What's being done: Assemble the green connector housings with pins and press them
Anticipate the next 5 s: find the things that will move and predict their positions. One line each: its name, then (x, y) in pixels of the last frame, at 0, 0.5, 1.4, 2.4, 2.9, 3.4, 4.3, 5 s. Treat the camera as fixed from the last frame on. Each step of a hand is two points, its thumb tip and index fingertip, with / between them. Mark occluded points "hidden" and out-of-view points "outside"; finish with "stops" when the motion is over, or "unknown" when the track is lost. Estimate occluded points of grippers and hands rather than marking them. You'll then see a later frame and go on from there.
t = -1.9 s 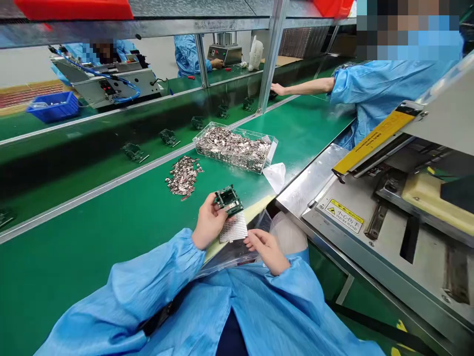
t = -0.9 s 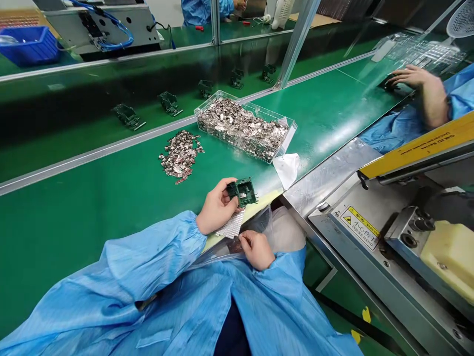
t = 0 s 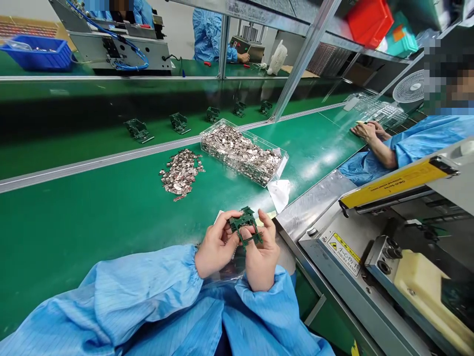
green connector housing: (244, 225) (248, 232) outside hidden hidden hidden hidden hidden
green connector housing: hidden outside outside (313, 259) (201, 154) (113, 137) (126, 135) (126, 135)
green connector housing: hidden hidden hidden hidden outside outside (71, 160) (193, 216)
left hand: (243, 231)/(242, 216) (243, 238)/(244, 223) outside (307, 266)/(321, 249) (192, 169)/(194, 146) (113, 140)/(87, 126) (95, 169)/(66, 155) (198, 228)/(196, 209)
right hand: (244, 228)/(243, 232) (248, 230)/(255, 226) outside unknown

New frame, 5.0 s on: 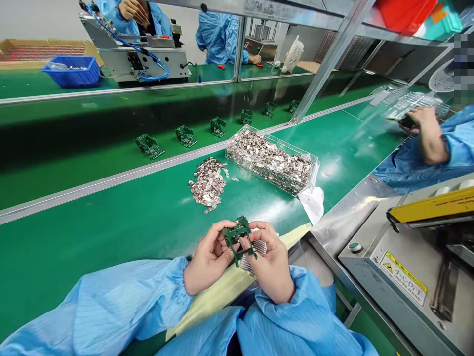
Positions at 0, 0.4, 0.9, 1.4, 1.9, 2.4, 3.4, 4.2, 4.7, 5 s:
green connector housing: hidden hidden hidden hidden hidden hidden outside (352, 286) (361, 281) (255, 198)
green connector housing: (239, 239) (236, 243) (246, 239) (275, 232) (274, 233) (279, 239) outside outside hidden hidden
left hand: (239, 247)/(235, 227) (235, 243)/(234, 229) (249, 241)/(245, 226) (276, 238)/(274, 221) (277, 236)/(273, 222) (274, 243)/(277, 229) outside (372, 311)/(382, 284) (376, 304)/(381, 280) (248, 216)/(255, 188)
right hand: (243, 238)/(243, 245) (242, 242)/(245, 244) (284, 256)/(280, 259) (269, 276)/(260, 289) (287, 267)/(283, 269) (283, 242)/(282, 245) unknown

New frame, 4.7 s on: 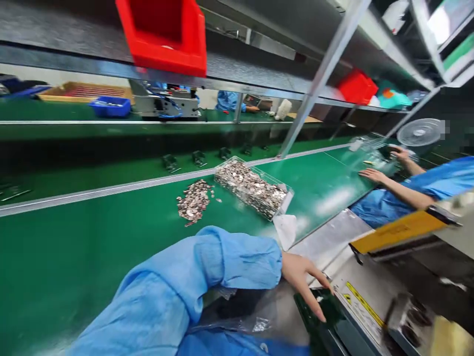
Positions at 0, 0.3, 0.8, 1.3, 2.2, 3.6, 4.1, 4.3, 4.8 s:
green connector housing: (317, 307) (228, 216) (134, 164) stops
green connector housing: (11, 193) (11, 193) (11, 193) (9, 182) (204, 233) (211, 258) (241, 250) (242, 254) (239, 250)
left hand: (320, 325)/(329, 303) (213, 226)/(223, 204) (102, 167)/(76, 158) (40, 189)/outside (206, 243)/(199, 220) (209, 259)/(212, 245) (241, 258)/(239, 240) (241, 260)/(242, 244) (239, 254)/(238, 239)

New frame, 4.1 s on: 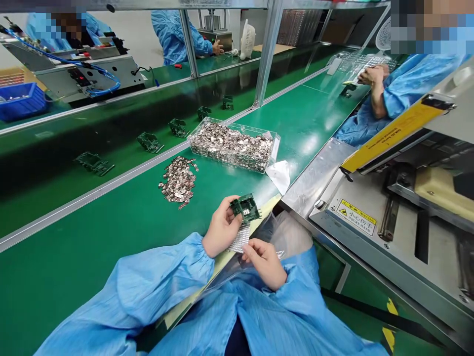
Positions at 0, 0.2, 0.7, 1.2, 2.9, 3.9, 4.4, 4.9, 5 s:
green connector housing: hidden hidden hidden hidden outside (319, 232) (326, 228) (130, 174) (81, 180)
green connector housing: (245, 209) (248, 212) (243, 209) (247, 213) outside outside hidden hidden hidden
left hand: (247, 215)/(240, 200) (248, 217)/(245, 203) (244, 213)/(239, 200) (242, 217)/(241, 203) outside (326, 246)/(334, 224) (328, 241)/(334, 223) (121, 181)/(108, 166) (82, 181)/(60, 174)
right hand: (246, 243)/(244, 257) (245, 243)/(243, 259) (255, 240)/(255, 246) (247, 215)/(246, 217) outside unknown

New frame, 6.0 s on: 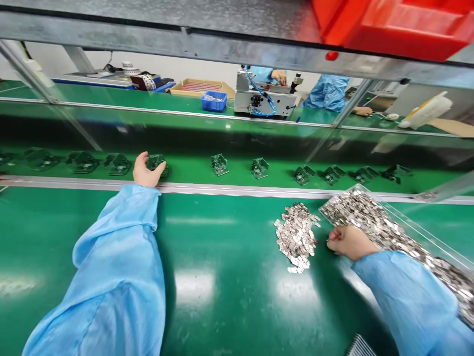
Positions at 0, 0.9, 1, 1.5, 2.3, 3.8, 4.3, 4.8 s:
green connector housing: (156, 164) (229, 255) (228, 255) (341, 322) outside outside outside outside
left hand: (167, 164)/(149, 153) (229, 277)/(223, 235) (232, 277)/(226, 242) outside/(338, 320) outside outside outside outside
right hand: (331, 246)/(332, 244) (353, 284)/(366, 291) (353, 289)/(368, 297) outside outside outside outside outside

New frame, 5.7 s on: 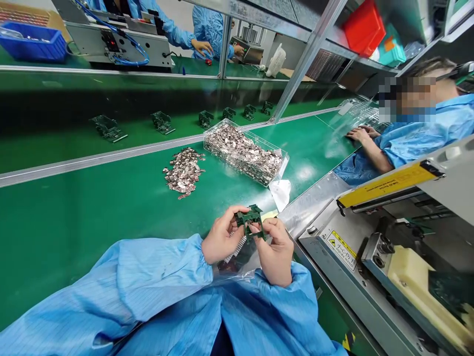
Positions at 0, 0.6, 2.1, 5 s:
green connector housing: hidden outside (368, 260) (85, 136)
green connector housing: (250, 221) (253, 226) (470, 302) hidden
left hand: (248, 227)/(249, 212) (247, 231)/(250, 216) (364, 269)/(367, 244) outside
right hand: (255, 228)/(253, 227) (253, 227)/(256, 231) outside unknown

